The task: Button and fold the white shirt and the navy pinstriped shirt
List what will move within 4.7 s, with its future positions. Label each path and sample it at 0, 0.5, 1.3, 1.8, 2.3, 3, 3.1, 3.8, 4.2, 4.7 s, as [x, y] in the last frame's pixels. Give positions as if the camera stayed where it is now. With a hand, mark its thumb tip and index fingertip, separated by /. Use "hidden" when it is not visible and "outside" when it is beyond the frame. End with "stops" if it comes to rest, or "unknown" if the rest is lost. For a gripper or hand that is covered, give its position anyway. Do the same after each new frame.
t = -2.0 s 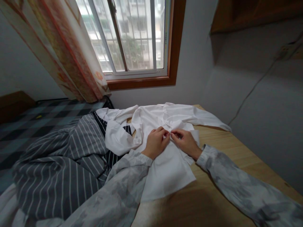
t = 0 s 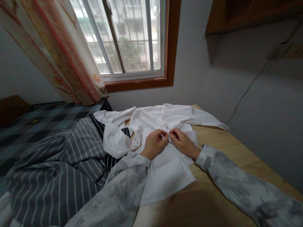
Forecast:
left hand: [167, 136]/[168, 137] [168, 135]/[168, 137] [168, 136]/[168, 137] [169, 135]/[168, 134] [172, 135]/[170, 136] [163, 131]/[163, 128] [164, 134]/[164, 133] [175, 147]/[176, 149] [173, 141]/[175, 142] [173, 138]/[173, 140]
right hand: [170, 135]/[169, 136] [170, 137]/[169, 138] [171, 137]/[171, 139] [170, 136]/[170, 137] [170, 135]/[171, 137] [181, 149]/[180, 140] [180, 148]/[181, 144] [181, 136]/[183, 138] [178, 136]/[178, 138] [174, 139]/[173, 138]

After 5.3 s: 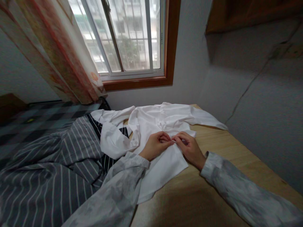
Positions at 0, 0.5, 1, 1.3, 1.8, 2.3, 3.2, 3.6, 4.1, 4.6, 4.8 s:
left hand: [176, 143]/[170, 141] [175, 144]/[172, 142] [175, 143]/[170, 141] [174, 141]/[171, 140] [174, 142]/[172, 140] [174, 142]/[171, 139] [174, 143]/[172, 141] [174, 144]/[172, 143] [167, 140]/[170, 140] [163, 140]/[165, 140] [158, 149]/[159, 144]
right hand: [175, 138]/[172, 141] [174, 141]/[173, 139] [172, 141]/[176, 138] [173, 141]/[175, 141] [171, 143]/[173, 144] [172, 143]/[174, 142] [174, 142]/[176, 145] [174, 142]/[174, 144] [188, 132]/[187, 127] [192, 128]/[190, 132] [200, 123]/[200, 126]

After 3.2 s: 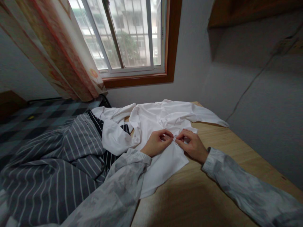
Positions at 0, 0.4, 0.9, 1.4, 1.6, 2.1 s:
white button-up shirt: [165, 125] [164, 126] [164, 126] [165, 126] [167, 129] [170, 134]
left hand: [175, 140]/[174, 139] [175, 141]/[173, 140] [169, 137]/[171, 138] [164, 137]/[166, 137] [159, 146]/[160, 142] [142, 131]/[141, 126]
right hand: [175, 139]/[178, 142] [175, 139]/[175, 141] [189, 129]/[188, 124] [193, 125]/[191, 129] [202, 120]/[201, 123] [210, 117]/[213, 116]

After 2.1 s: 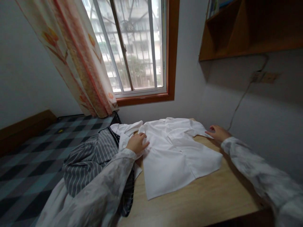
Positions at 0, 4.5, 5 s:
white button-up shirt: [170, 146] [156, 139] [154, 144]
left hand: [149, 143]/[147, 139] [131, 128]/[131, 126] [138, 140]/[129, 134]
right hand: [205, 133]/[208, 132] [184, 102]/[184, 105] [173, 132]/[176, 134]

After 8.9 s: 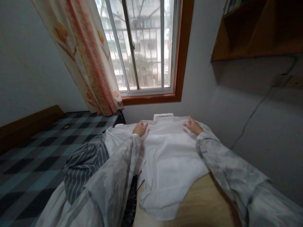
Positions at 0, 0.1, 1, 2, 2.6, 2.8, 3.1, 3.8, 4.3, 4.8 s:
white button-up shirt: [168, 151] [168, 152] [172, 153] [180, 160] [176, 157] [176, 154] [176, 148] [173, 154] [169, 156] [169, 157]
left hand: [147, 124]/[144, 122] [152, 131]/[148, 127] [156, 156]/[158, 151] [159, 187]/[161, 171] [168, 163]/[162, 152] [169, 158]/[162, 145] [169, 149]/[163, 138] [150, 154]/[145, 150] [144, 151]/[143, 154] [148, 159]/[143, 159]
right hand: [184, 123]/[186, 117] [179, 132]/[181, 125] [204, 160]/[201, 156] [220, 170]/[222, 167] [190, 160]/[190, 148] [188, 154]/[188, 144] [187, 145]/[188, 136] [195, 157]/[194, 147] [179, 164]/[177, 150] [187, 172]/[185, 154]

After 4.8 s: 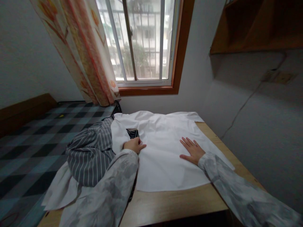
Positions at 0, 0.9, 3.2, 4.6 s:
white button-up shirt: [165, 144] [164, 146] [168, 129] [172, 135]
left hand: [145, 146]/[140, 145] [143, 139]/[141, 142] [147, 131]/[144, 135] [151, 149]/[151, 149]
right hand: [180, 156]/[179, 141] [176, 157]/[175, 143] [198, 128]/[197, 129] [202, 138]/[202, 140]

